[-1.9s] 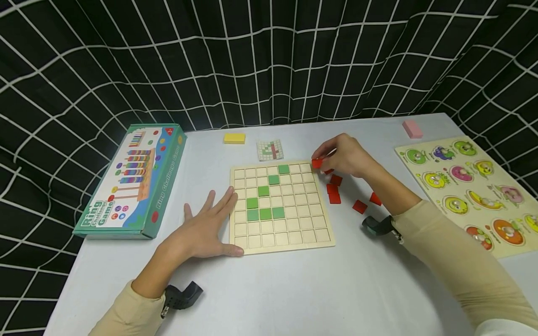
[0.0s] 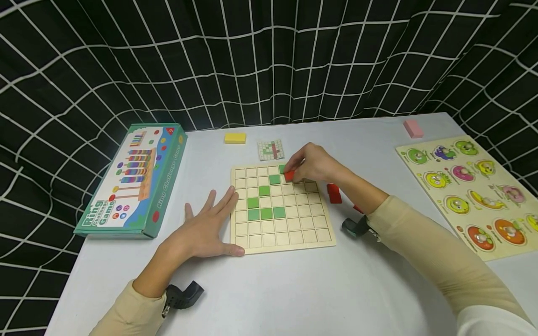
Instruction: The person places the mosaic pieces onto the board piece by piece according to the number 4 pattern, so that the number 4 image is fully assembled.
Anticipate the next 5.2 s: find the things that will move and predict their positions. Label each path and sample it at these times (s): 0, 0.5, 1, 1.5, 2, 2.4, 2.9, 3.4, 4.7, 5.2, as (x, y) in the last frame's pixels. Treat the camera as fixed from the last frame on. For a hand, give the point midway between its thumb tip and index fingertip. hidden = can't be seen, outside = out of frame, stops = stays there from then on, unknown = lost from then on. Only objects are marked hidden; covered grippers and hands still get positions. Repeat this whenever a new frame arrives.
right hand: (296, 176) (293, 179) (292, 180) (292, 180) (295, 176) (303, 167) (318, 163) (329, 165) stops

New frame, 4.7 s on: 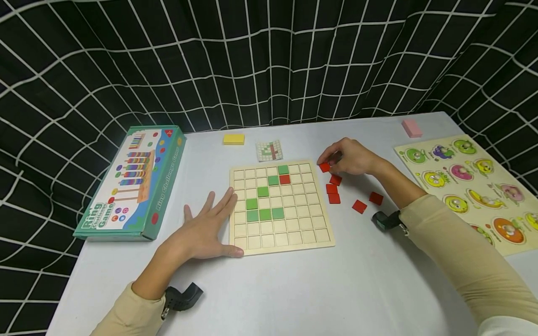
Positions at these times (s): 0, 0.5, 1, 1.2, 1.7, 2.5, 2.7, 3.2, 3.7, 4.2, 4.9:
red square mosaic tile: (324, 167) (326, 165) (324, 165) (321, 166) (314, 172) (296, 185) (293, 186) (288, 188) stops
right hand: (331, 167) (332, 165) (328, 165) (327, 166) (320, 172) (303, 185) (300, 187) (295, 190) (294, 191) (292, 191) (301, 183)

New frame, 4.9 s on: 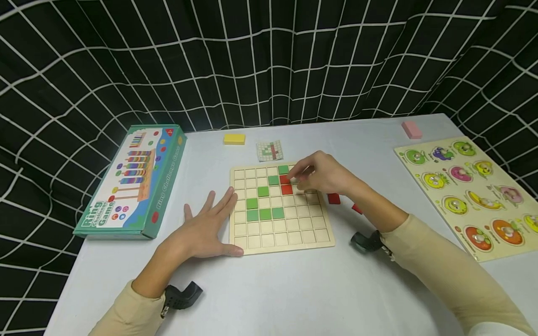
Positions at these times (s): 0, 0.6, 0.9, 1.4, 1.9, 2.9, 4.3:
right hand: (301, 183) (322, 179) (332, 177) (339, 176) (341, 179) (345, 181) (330, 176)

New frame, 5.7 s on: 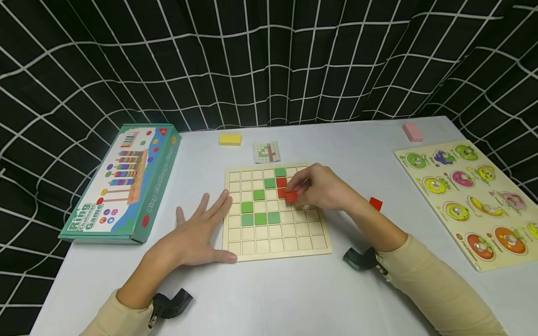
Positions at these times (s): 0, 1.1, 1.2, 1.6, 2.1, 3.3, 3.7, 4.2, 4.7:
right hand: (298, 199) (295, 204) (295, 204) (293, 204) (295, 203) (332, 188) (334, 192) stops

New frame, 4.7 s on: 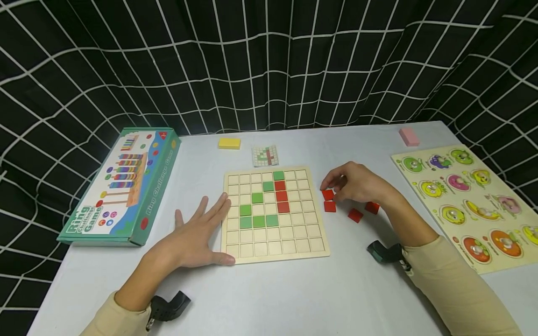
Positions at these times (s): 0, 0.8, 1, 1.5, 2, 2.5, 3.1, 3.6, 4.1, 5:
red square mosaic tile: (328, 194) (328, 195) (329, 193) (328, 190) (323, 190) (314, 196) (302, 204) (293, 213) (288, 217) (284, 219)
right hand: (334, 195) (335, 196) (335, 194) (334, 190) (330, 191) (319, 197) (310, 207) (299, 216) (296, 219) (292, 222)

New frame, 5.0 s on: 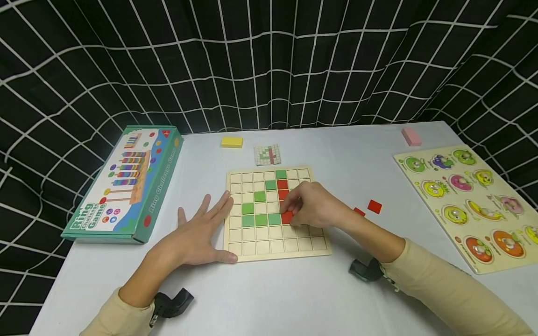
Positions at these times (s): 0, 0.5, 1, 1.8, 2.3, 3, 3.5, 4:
right hand: (294, 221) (294, 221) (295, 219) (319, 200) (332, 197) (339, 201) (338, 204) (338, 208)

